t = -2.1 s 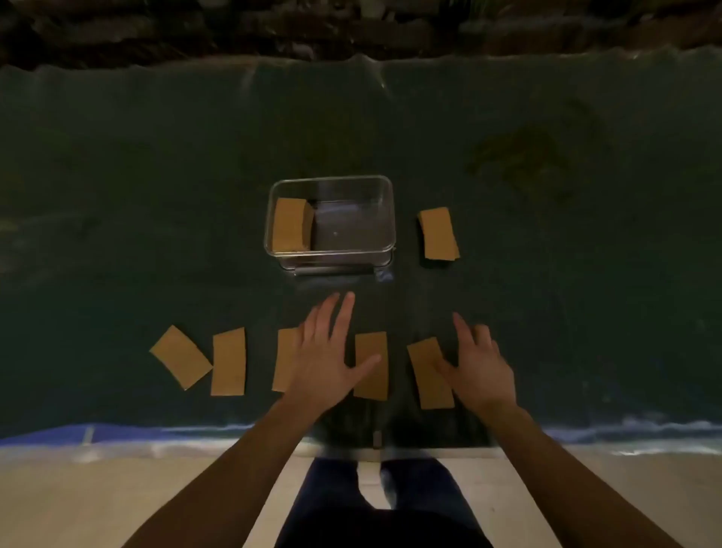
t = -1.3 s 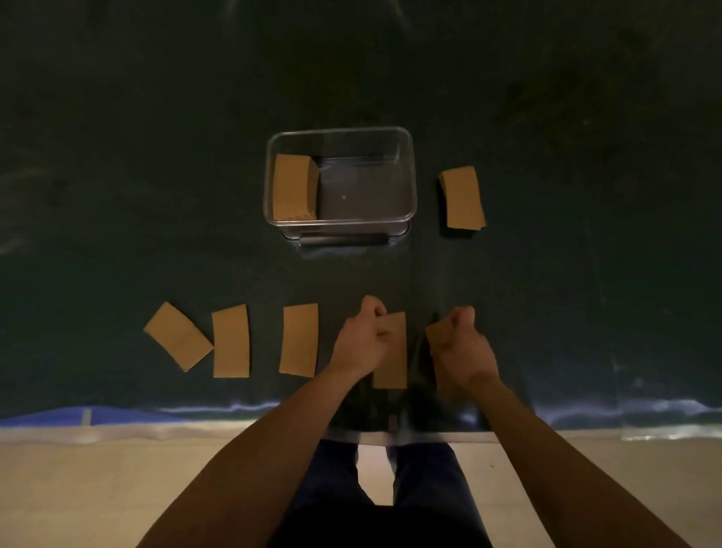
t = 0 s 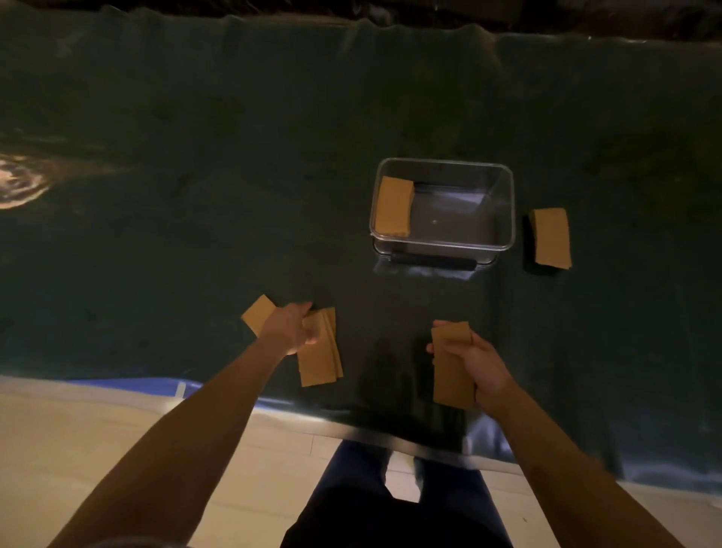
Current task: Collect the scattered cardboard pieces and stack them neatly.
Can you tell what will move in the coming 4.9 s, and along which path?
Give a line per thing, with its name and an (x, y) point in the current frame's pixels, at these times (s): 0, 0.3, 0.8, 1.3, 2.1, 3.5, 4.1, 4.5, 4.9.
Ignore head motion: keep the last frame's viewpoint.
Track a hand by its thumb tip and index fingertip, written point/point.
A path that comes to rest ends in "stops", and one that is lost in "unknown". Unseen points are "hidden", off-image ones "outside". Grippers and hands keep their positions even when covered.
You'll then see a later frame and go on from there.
brown cardboard piece: (261, 316) (261, 316) (261, 316) (261, 316) (261, 316) (283, 335) (411, 342) (419, 356) (439, 361)
brown cardboard piece: (317, 351) (316, 348) (395, 360) (409, 349) (412, 343) (407, 330) hidden hidden hidden
brown cardboard piece: (453, 365) (445, 366) (430, 379) hidden hidden hidden hidden hidden hidden
left hand: (314, 336)/(309, 302) (316, 332)/(312, 310) (399, 340)/(395, 317) (415, 330)/(411, 292) (409, 388)/(447, 289) (270, 306)/(271, 298) (407, 309)/(407, 293) (418, 318)/(418, 300) (436, 420)/(471, 299)
right hand: (443, 340)/(436, 325) (437, 341)/(429, 325) (414, 303)/(380, 325) (439, 286)/(386, 310) (438, 265)/(397, 280) (433, 280)/(385, 318) (425, 285)/(374, 328) (427, 294)/(389, 344) (461, 292)/(414, 314)

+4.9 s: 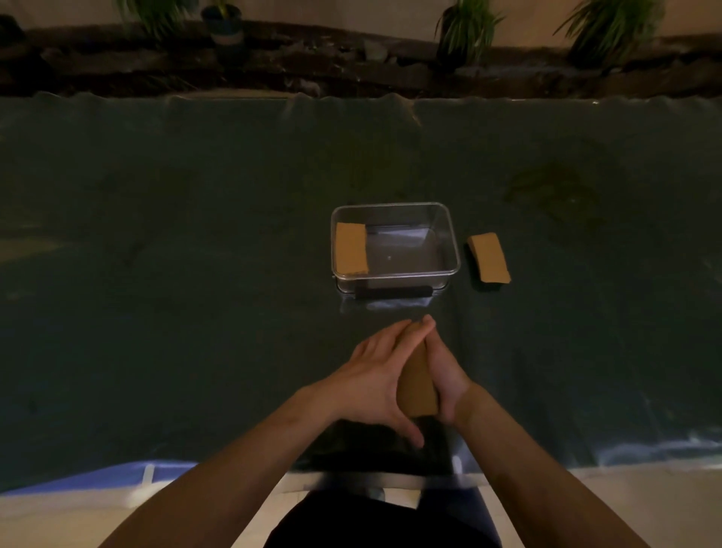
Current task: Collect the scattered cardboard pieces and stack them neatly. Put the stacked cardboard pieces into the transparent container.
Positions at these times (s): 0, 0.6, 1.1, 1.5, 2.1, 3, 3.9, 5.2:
brown cardboard piece: (416, 382) (506, 369) (694, 328) (698, 300) (605, 243) (507, 237) hidden hidden
stack of brown cardboard pieces: (490, 258) (490, 258) (490, 258) (490, 258) (490, 258) (490, 258) (490, 257) (483, 328)
left hand: (423, 439)/(434, 319) (493, 410)/(514, 304) (636, 372)/(670, 271) (636, 346)/(662, 252) (560, 292)/(580, 213) (481, 260)/(477, 258) (486, 256)/(483, 262) (468, 350)/(464, 310)
right hand: (424, 315)/(385, 343) (485, 302)/(441, 326) (619, 258)/(566, 291) (625, 245)/(581, 276) (567, 251)/(555, 256) (503, 256)/(509, 269) (494, 259)/(501, 260) (508, 344)/(494, 313)

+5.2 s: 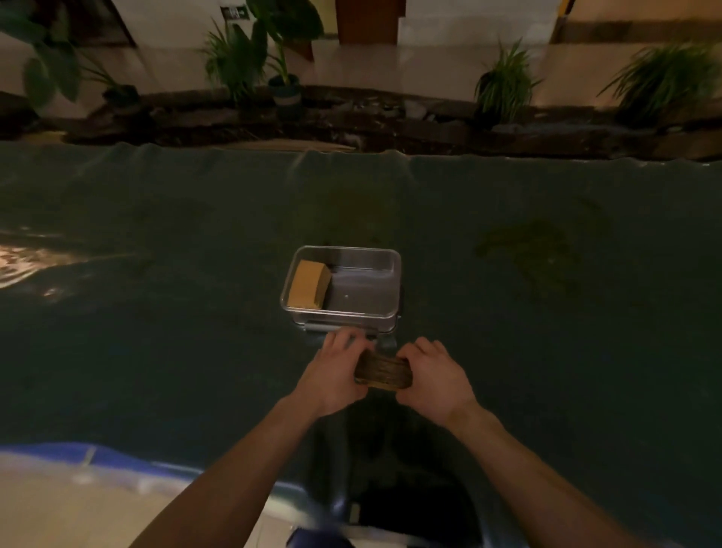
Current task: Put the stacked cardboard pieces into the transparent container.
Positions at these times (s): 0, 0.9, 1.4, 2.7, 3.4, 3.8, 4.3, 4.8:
stack of brown cardboard pieces: (382, 371) (283, 374) (290, 383) (296, 382) (302, 384) (312, 386) stops
left hand: (365, 390)/(371, 351) (272, 388)/(279, 361) (282, 398)/(289, 364) (253, 366)/(257, 353) (289, 404)/(299, 370) stops
right hand: (398, 390)/(395, 358) (291, 388)/(296, 359) (296, 400)/(308, 370) (299, 397)/(314, 370) (299, 397)/(312, 372) (360, 397)/(382, 369) (323, 399)/(350, 377) (318, 397)/(343, 371)

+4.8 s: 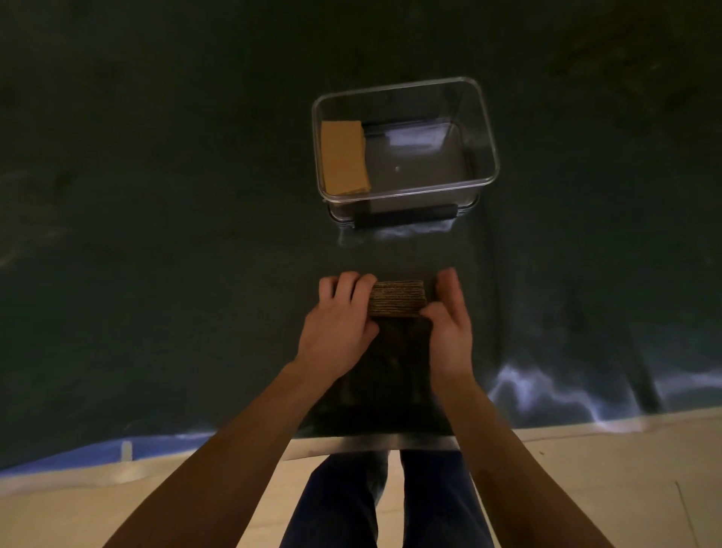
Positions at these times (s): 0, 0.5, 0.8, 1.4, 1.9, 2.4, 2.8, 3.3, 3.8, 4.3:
stack of brown cardboard pieces: (393, 298) (388, 300) (371, 299) (372, 298) (372, 297) (375, 298) (377, 300) (391, 301) (394, 300) (378, 276)
left hand: (372, 323)/(368, 279) (369, 320)/(367, 277) (344, 317)/(335, 261) (336, 315)/(320, 278) (356, 319)/(350, 286) (374, 322)/(381, 278) (375, 326)/(382, 274) (404, 337)/(380, 259) (403, 330)/(391, 260) (414, 237)/(387, 216)
right hand: (418, 312)/(435, 271) (384, 327)/(392, 262) (380, 319)/(386, 280) (379, 317)/(387, 280) (378, 317)/(388, 279) (366, 318)/(380, 288) (364, 322)/(375, 285) (362, 311)/(375, 284) (370, 304)/(377, 281) (346, 303)/(369, 269)

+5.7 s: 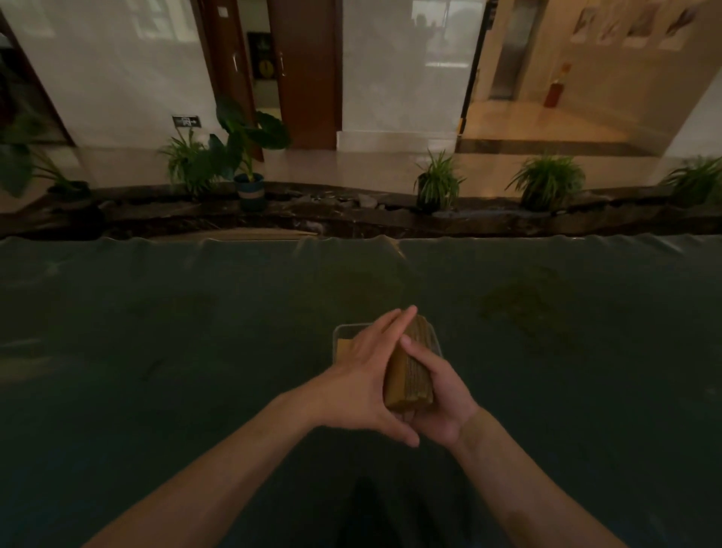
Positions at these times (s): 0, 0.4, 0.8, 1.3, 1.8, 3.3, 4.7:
stack of brown cardboard pieces: (408, 366) (458, 334) (510, 327) (465, 334) (426, 329) (410, 356) (423, 361)
left hand: (421, 433)/(416, 301) (475, 381)/(474, 276) (513, 308)/(483, 256) (468, 297)/(463, 289) (428, 320)/(422, 327) (406, 349)/(401, 349) (415, 355)/(418, 363)
right hand: (397, 343)/(379, 333) (447, 315)/(423, 312) (509, 324)/(467, 315) (456, 323)/(427, 327) (433, 310)/(394, 319) (436, 342)/(434, 340) (435, 340)/(435, 341)

